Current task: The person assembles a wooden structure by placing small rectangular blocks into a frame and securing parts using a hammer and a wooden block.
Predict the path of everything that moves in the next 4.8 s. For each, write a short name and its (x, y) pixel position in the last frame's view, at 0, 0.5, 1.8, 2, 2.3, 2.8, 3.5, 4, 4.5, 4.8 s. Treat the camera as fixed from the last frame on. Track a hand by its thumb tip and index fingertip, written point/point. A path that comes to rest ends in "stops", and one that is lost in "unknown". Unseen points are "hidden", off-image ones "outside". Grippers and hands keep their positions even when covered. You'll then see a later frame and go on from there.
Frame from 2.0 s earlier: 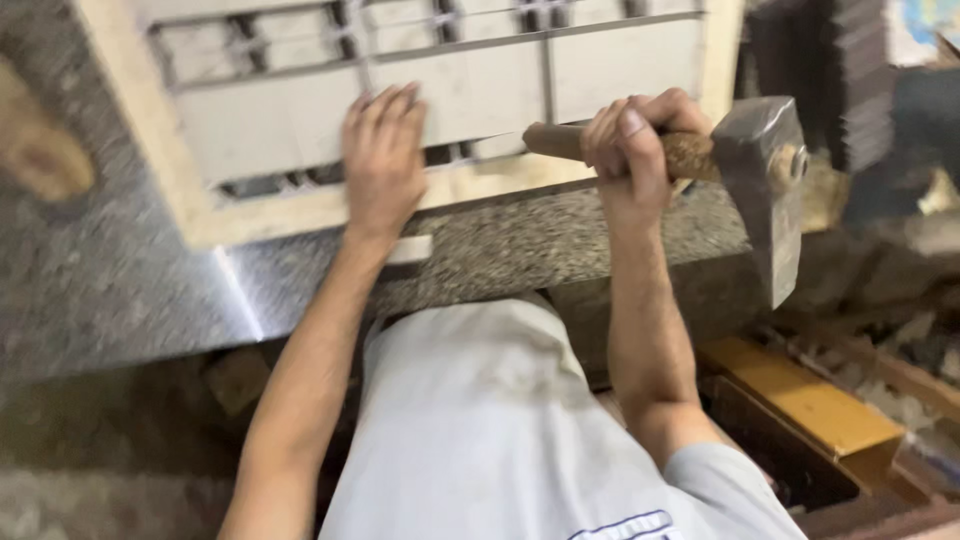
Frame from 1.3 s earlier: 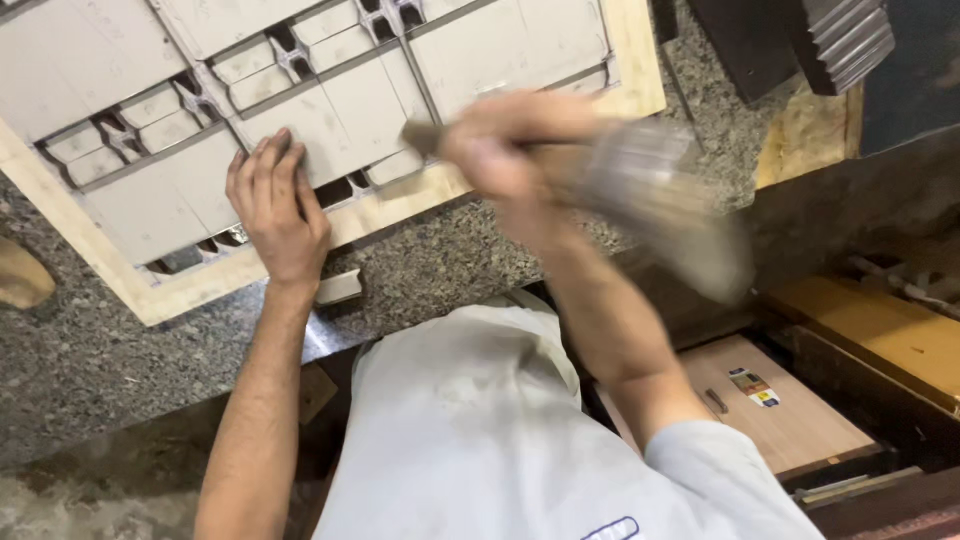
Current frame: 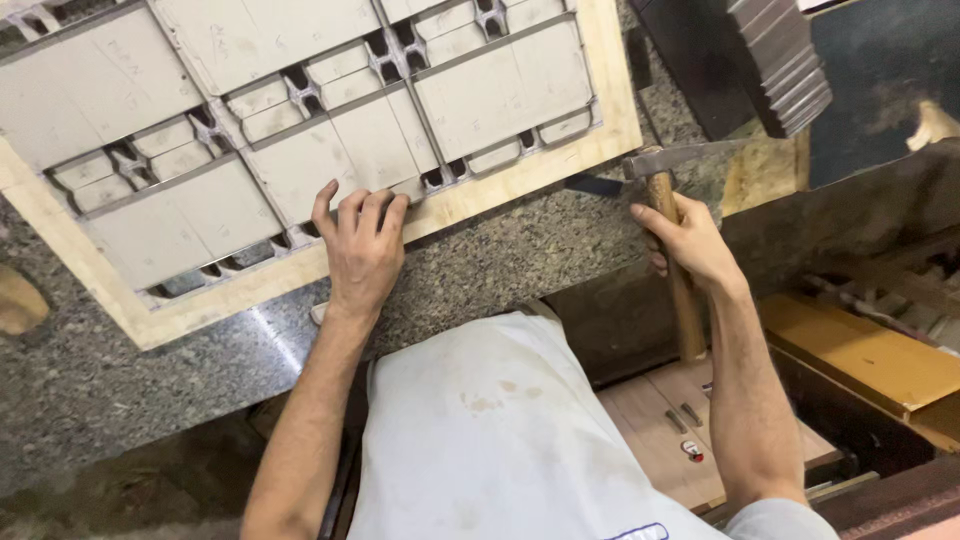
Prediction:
hammer with wooden handle: (665, 210) (699, 177) stops
small white rectangular block: (402, 192) (402, 189) (386, 204) (386, 204) (392, 197) (380, 201) (409, 181) (360, 180) (291, 234) (305, 235)
small white rectangular block: (319, 314) (319, 314) (205, 230) (182, 214) stops
bent steel strip: hidden hidden hidden hidden hidden hidden (482, 202) (452, 214) (418, 192) (414, 190)
left hand: (396, 212)/(400, 200) (385, 213)/(388, 200) (206, 245)/(180, 224) (299, 227)/(297, 214) (387, 219)/(378, 208) (384, 208)/(376, 203) (410, 201)/(422, 177) (356, 194)/(355, 169) (305, 252)/(276, 230) (317, 252)/(292, 226)
right hand: (631, 215)/(641, 226) (519, 191)/(510, 178) (414, 203)/(404, 200) (416, 202)/(407, 195) (418, 198)/(415, 192) (396, 215)/(387, 203) (500, 229)/(487, 218) (466, 220)/(460, 214) (421, 218)/(406, 200) (416, 206)/(396, 198)

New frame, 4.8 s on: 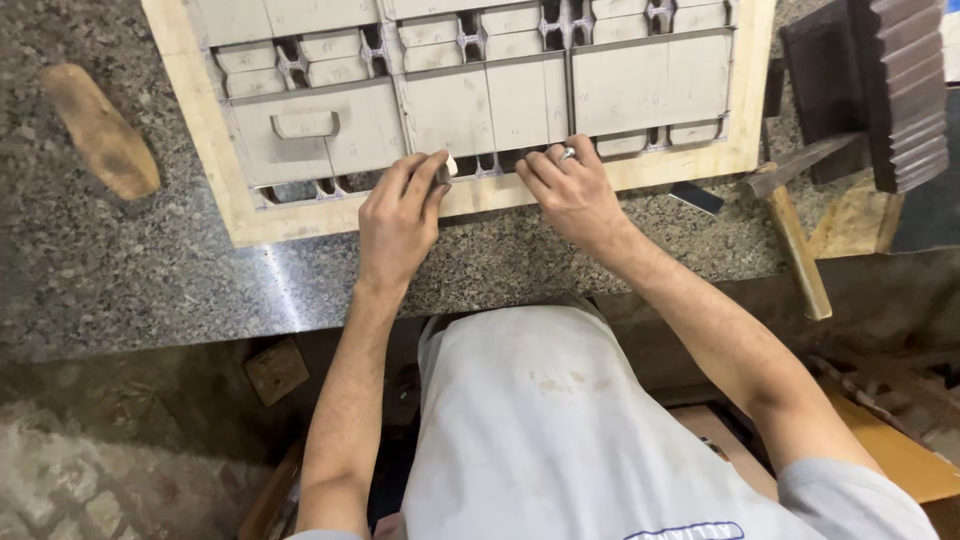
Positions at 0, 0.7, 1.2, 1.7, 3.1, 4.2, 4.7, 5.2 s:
worn brown wooden block: (101, 132) (101, 132) (37, 75) (609, 189) (609, 220) (667, 173) (674, 144) (551, 174)
small white rectangular block: (447, 166) (449, 178) (435, 188) (420, 199) (513, 147) (564, 135) (554, 136) (563, 140)
bent steel strip: (521, 165) (540, 160) (554, 156) stops
left hand: (445, 189)/(439, 154) (431, 196)/(434, 162) (324, 288)/(322, 275) (406, 216)/(408, 183) (508, 167)/(511, 128) (549, 150)/(573, 112) (545, 156)/(555, 106) (469, 165)/(473, 139)
right hand: (537, 174)/(522, 161) (481, 182)/(473, 147) (36, 138)/(39, 54) (588, 220)/(633, 163) (607, 262)/(637, 220) (678, 209)/(692, 162) (658, 195)/(726, 163) (568, 218)/(567, 168)

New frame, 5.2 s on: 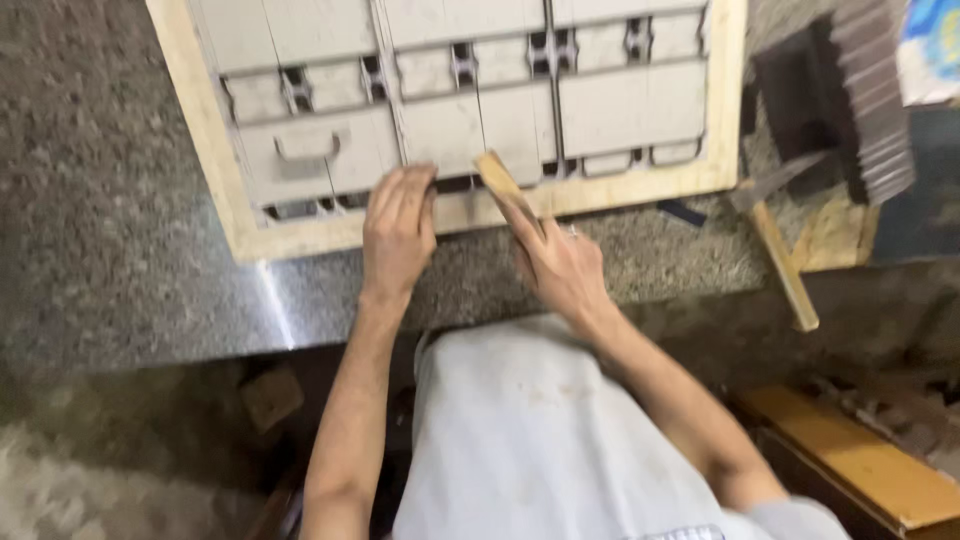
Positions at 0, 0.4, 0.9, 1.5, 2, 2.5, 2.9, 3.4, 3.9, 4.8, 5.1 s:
hammer with wooden handle: (768, 233) (768, 233) (776, 218) (712, 230) (598, 257) (559, 231) (610, 283) (691, 237) (689, 248) stops
worn brown wooden block: (510, 199) (598, 184) (695, 96) stops
bent steel strip: hidden hidden hidden hidden hidden hidden hidden (458, 186) (458, 186) (436, 193) (447, 191)
left hand: (430, 194)/(431, 170) (446, 196)/(452, 172) (512, 213)/(508, 166) (524, 224)/(528, 171) (504, 227)/(497, 162) (494, 224)/(487, 164) (495, 219)/(482, 169) (312, 160)/(294, 124) (305, 173)/(307, 163) (336, 201)/(324, 187) (354, 203)/(346, 190)
right hand: (526, 240)/(517, 194) (590, 231)/(620, 188) (772, 239)/(833, 214) (702, 315)/(749, 270) (567, 307)/(601, 269) (537, 304)/(567, 263) (611, 350)/(629, 319) (702, 288)/(723, 263) (596, 250)/(597, 227) (458, 204)/(440, 189) (475, 203)/(447, 185)

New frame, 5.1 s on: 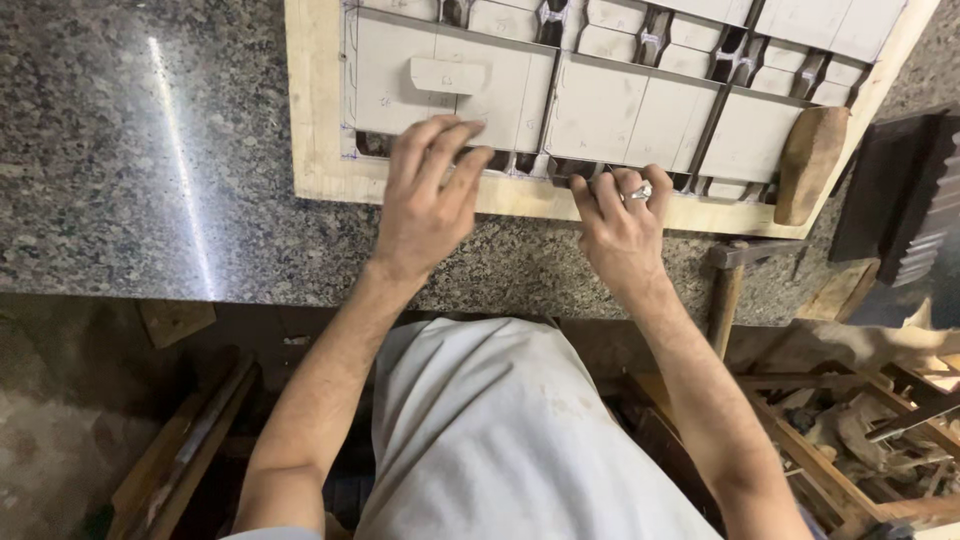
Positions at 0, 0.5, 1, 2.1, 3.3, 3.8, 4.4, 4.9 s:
worn brown wooden block: (810, 165) (810, 165) (810, 165) (815, 215) (561, 203) (648, 249) (610, 275) (714, 312)
small white rectangular block: (449, 75) (449, 75) (449, 75) (449, 75) (449, 75) (449, 75) (444, 73) (578, 178)
bent steel strip: (570, 180) (569, 185) (593, 201) stops
left hand: (483, 162)/(485, 145) (557, 180)/(551, 160) (561, 178)/(550, 168) (460, 149)/(459, 129) (447, 137)/(448, 114) (447, 137)/(451, 118) (438, 120)/(447, 75) (568, 193)/(588, 168)
right hand: (598, 205)/(580, 176) (590, 212)/(580, 182) (623, 227)/(628, 207) (828, 237)/(833, 213) (561, 254)/(586, 220) (596, 266)/(627, 250) (598, 313)/(638, 285) (688, 335)/(732, 313)

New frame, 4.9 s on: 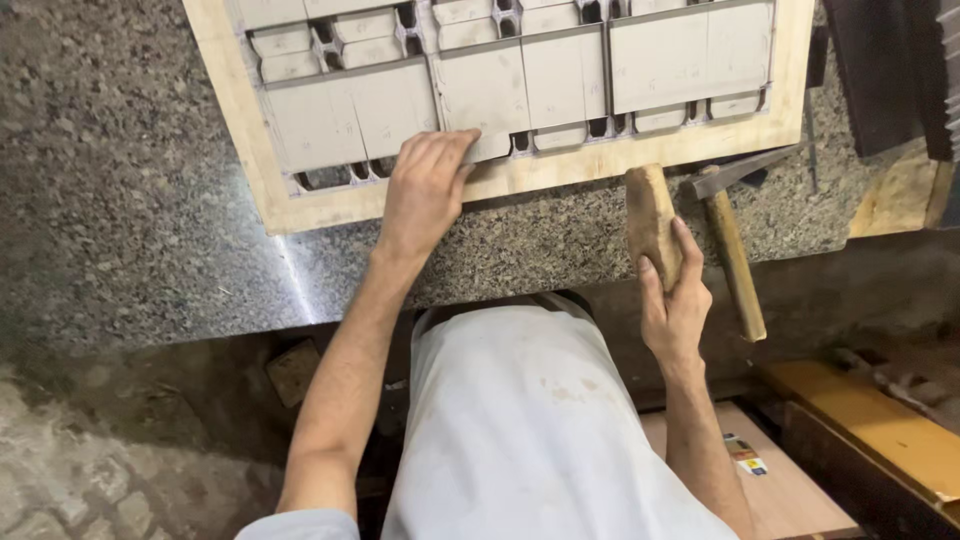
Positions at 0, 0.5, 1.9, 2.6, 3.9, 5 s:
hammer with wooden handle: (725, 225) (725, 225) (725, 225) (725, 225) (570, 241) (566, 161)
worn brown wooden block: (653, 225) (625, 210) (571, 158) (605, 143) (663, 54) (663, 54)
small white rectangular block: (485, 147) (490, 141) (504, 138) stops
left hand: (471, 161)/(474, 132) (462, 149)/(482, 130) (348, 139)/(334, 111) (393, 147)/(390, 123) (460, 167)/(450, 121) (450, 157)/(444, 116)
right hand: (645, 259)/(679, 221) (624, 250)/(654, 207) (516, 204)/(541, 180) (584, 171)/(622, 132) (539, 302)/(572, 263) (524, 235)/(559, 189)

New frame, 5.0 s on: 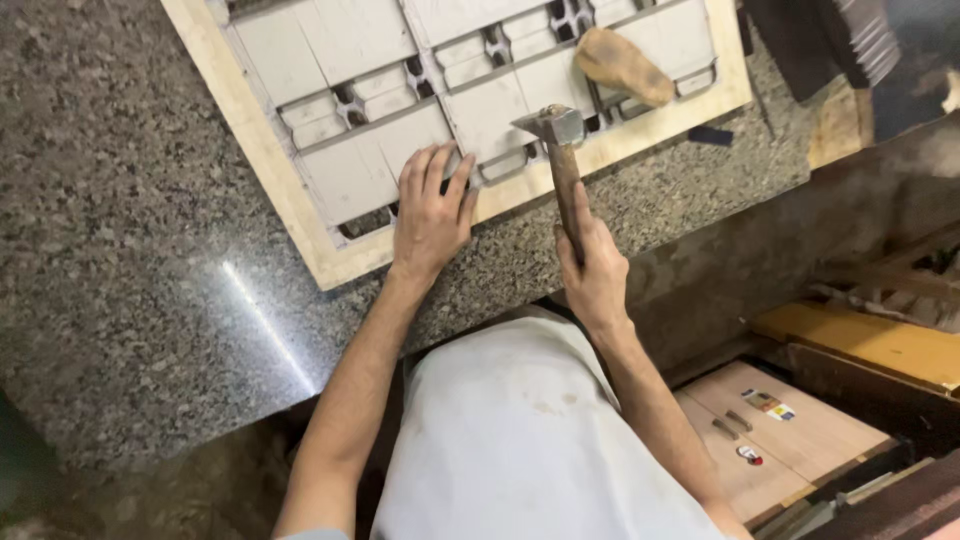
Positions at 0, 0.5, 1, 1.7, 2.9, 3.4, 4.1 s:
hammer with wooden handle: (566, 172) (707, 158) (754, 197) (730, 147) stops
left hand: (479, 188)/(471, 153) (434, 182)/(435, 159) (357, 199)/(348, 183) (321, 194)/(304, 182) (314, 181)/(301, 177) (312, 188)/(302, 182) (311, 190)/(302, 183)
right hand: (565, 238)/(593, 189) (694, 223)/(735, 182) (768, 244)/(786, 220) (761, 118)/(765, 102) (687, 43)/(685, 29) (672, 45)/(669, 32) (638, 80)/(643, 30)

